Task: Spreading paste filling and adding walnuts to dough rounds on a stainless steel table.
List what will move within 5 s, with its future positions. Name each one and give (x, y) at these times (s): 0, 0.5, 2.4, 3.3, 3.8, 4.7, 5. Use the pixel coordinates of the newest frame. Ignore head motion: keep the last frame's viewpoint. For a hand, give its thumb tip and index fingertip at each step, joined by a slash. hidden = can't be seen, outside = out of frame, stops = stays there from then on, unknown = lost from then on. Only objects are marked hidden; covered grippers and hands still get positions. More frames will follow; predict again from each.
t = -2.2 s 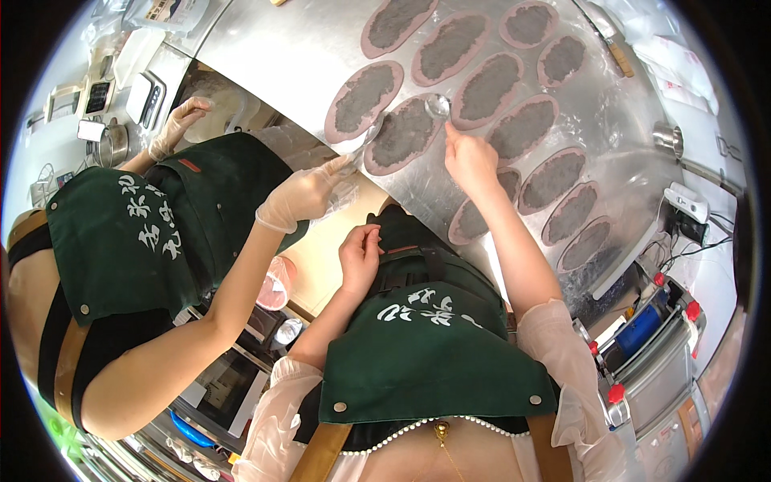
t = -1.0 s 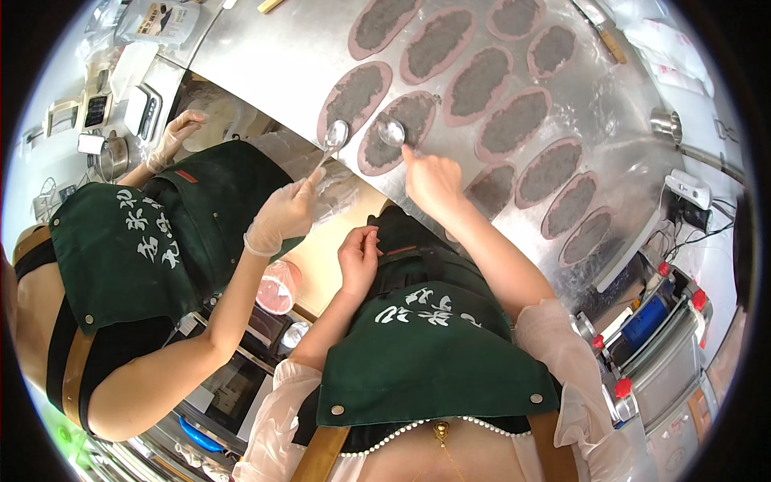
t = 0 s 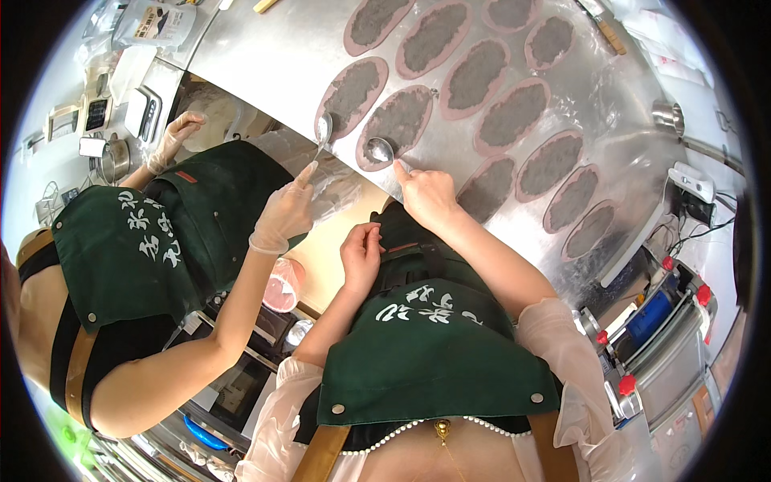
metal spoon: (385, 154) (384, 158) (407, 125) (515, 192) (481, 146) (450, 100) (444, 97)
right hand: (410, 188)/(400, 165) (409, 190)/(397, 167) (436, 155)/(421, 133) (516, 225)/(518, 206) (486, 180)/(484, 162) (464, 125)/(459, 109) (454, 122)/(451, 107)

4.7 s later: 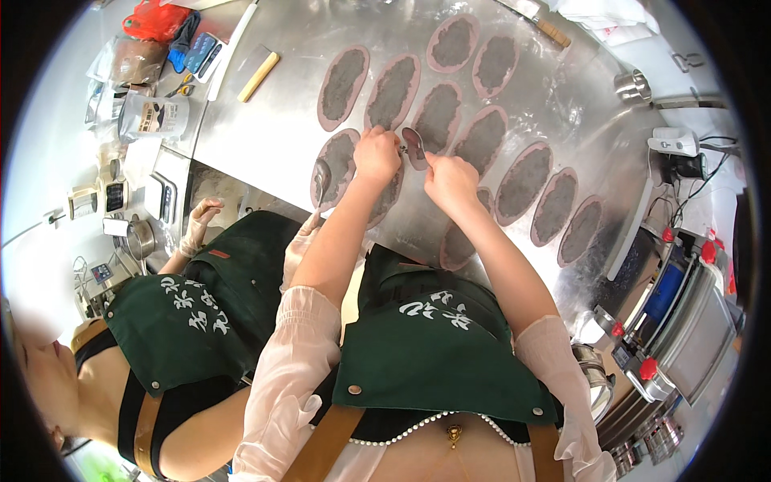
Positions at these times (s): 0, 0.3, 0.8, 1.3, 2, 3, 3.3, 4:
metal spoon: (418, 152) (411, 147) (407, 143) (407, 151) (401, 163) (404, 176) (411, 181) (613, 157)
left hand: (394, 146)/(395, 143) (391, 148)/(393, 142) (385, 151)/(393, 146) (382, 156)/(391, 156) (350, 180)/(357, 170) (371, 229)/(378, 221) (379, 221)/(386, 213) (387, 251)/(392, 248)
right hand: (434, 172)/(428, 158) (426, 171)/(422, 157) (426, 178)/(420, 160) (428, 182)/(422, 166) (423, 205)/(416, 184) (432, 186)/(417, 181) (434, 196)/(418, 187) (596, 167)/(596, 162)

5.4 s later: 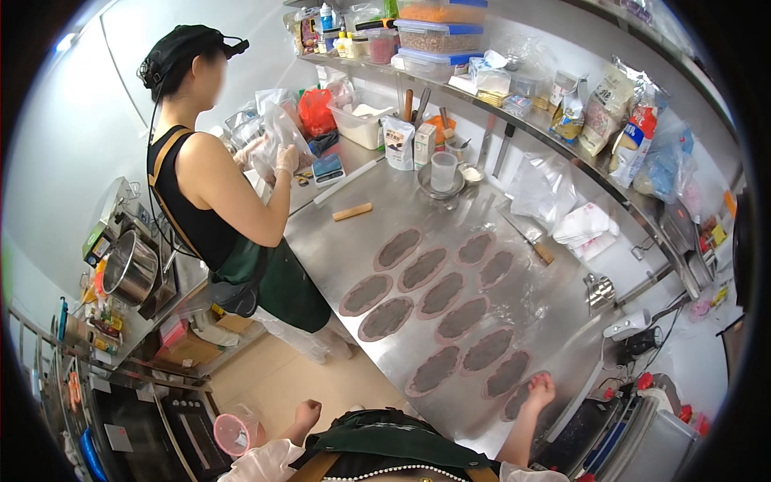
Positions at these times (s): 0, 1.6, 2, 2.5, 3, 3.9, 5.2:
handful of reddish-brown chopped pieces: hidden hidden hidden hidden hidden (323, 203) (493, 271)
clear plastic bag of reddish-brown pieces: (282, 135) (282, 135) (302, 236) (301, 243) (293, 230) (321, 220) (321, 220)
left hand: (319, 404)/(320, 405) (294, 195)/(290, 195) (279, 226)/(280, 229) (321, 251)/(317, 252) (307, 222)/(308, 227) (329, 181)/(334, 191) (490, 247)/(494, 257)
right hand: (542, 376)/(544, 372) (476, 397)/(477, 393) (465, 396)/(466, 392) (454, 375)/(455, 373) (451, 383)/(452, 379) (460, 390)/(461, 385) (503, 276)/(500, 271)

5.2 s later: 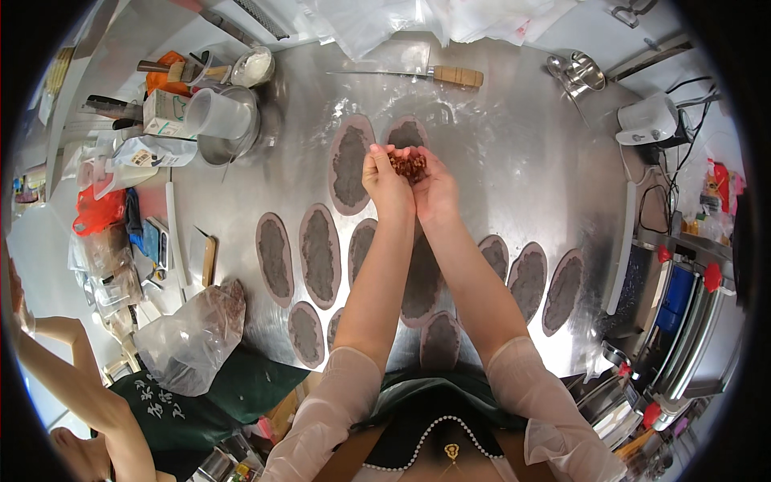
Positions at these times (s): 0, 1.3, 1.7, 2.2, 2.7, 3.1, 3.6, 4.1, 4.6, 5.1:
handful of reddish-brown chopped pieces: (408, 166) (406, 161) (404, 170) (403, 179) (402, 169) (400, 174) (399, 216) (402, 155) (404, 156) (356, 149)
left hand: (372, 146)/(392, 151) (383, 145)/(387, 137) (382, 154)/(387, 146) (380, 167)/(382, 157) (387, 156)/(383, 143) (385, 163)/(381, 149) (382, 207)/(378, 194) (382, 147)/(376, 135) (386, 145)/(382, 132) (329, 137)/(335, 125)
right hand: (429, 155)/(418, 148) (417, 159)/(417, 143) (416, 170)/(417, 153) (414, 181)/(415, 164) (417, 167)/(417, 151) (416, 176)/(415, 160) (417, 217)/(413, 200) (422, 156)/(423, 140) (419, 156)/(421, 140) (372, 144)/(367, 131)

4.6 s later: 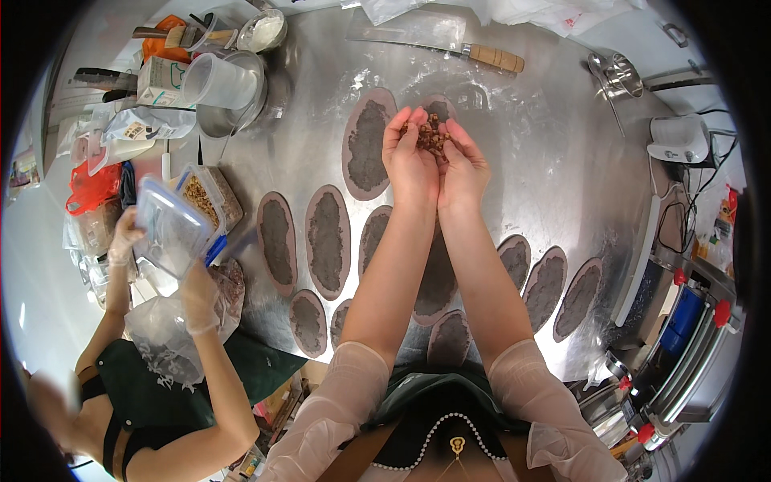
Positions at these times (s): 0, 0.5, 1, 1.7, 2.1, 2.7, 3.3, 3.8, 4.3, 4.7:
handful of reddish-brown chopped pieces: (430, 139) (375, 126) (369, 127) (361, 146) (362, 148) (360, 155) (363, 142) (365, 135) (372, 133) (372, 133)
left hand: (411, 125)/(407, 110) (347, 111)/(354, 97) (355, 120)/(349, 101) (352, 146)/(346, 127) (350, 147)/(346, 128) (346, 156)/(342, 139) (353, 130)/(354, 113) (353, 123)/(355, 107) (342, 164)/(341, 146) (401, 175)/(412, 159)
right hand: (447, 141)/(449, 123) (394, 122)/(390, 107) (389, 123)/(385, 105) (378, 147)/(376, 126) (379, 147)/(378, 128) (379, 154)/(373, 134) (387, 131)/(383, 113) (393, 140)/(387, 119) (398, 156)/(393, 141) (446, 207)/(443, 193)

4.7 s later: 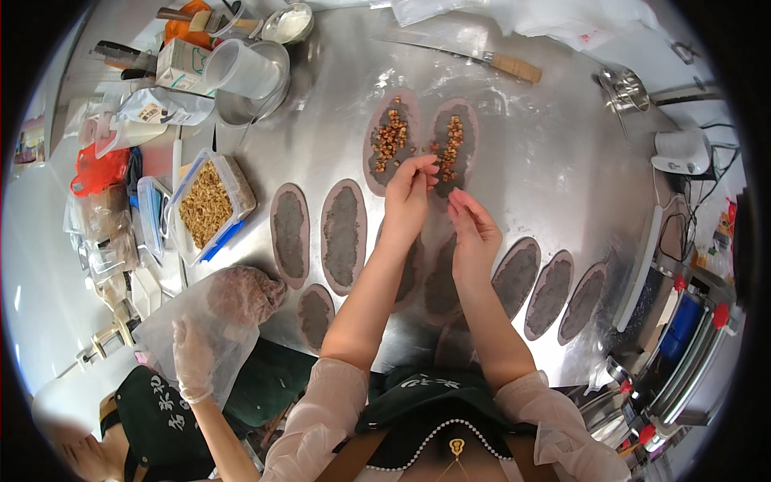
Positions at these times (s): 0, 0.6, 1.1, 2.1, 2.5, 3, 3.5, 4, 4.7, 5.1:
left hand: (420, 173)/(431, 159) (437, 146)/(438, 124) (454, 162)/(458, 145) (428, 129)/(431, 127) (408, 142)/(410, 139) (420, 141)/(421, 138) (434, 146)/(439, 138) (373, 101)/(390, 87) (379, 118)/(380, 112) (386, 114)/(380, 109)
right hand: (463, 207)/(460, 192) (484, 220)/(480, 205) (482, 223)/(479, 208) (514, 245)/(511, 233) (517, 251)/(515, 238) (517, 251)/(513, 239) (514, 252)/(511, 238) (513, 251)/(511, 238) (514, 255)/(512, 243) (512, 258)/(508, 246)

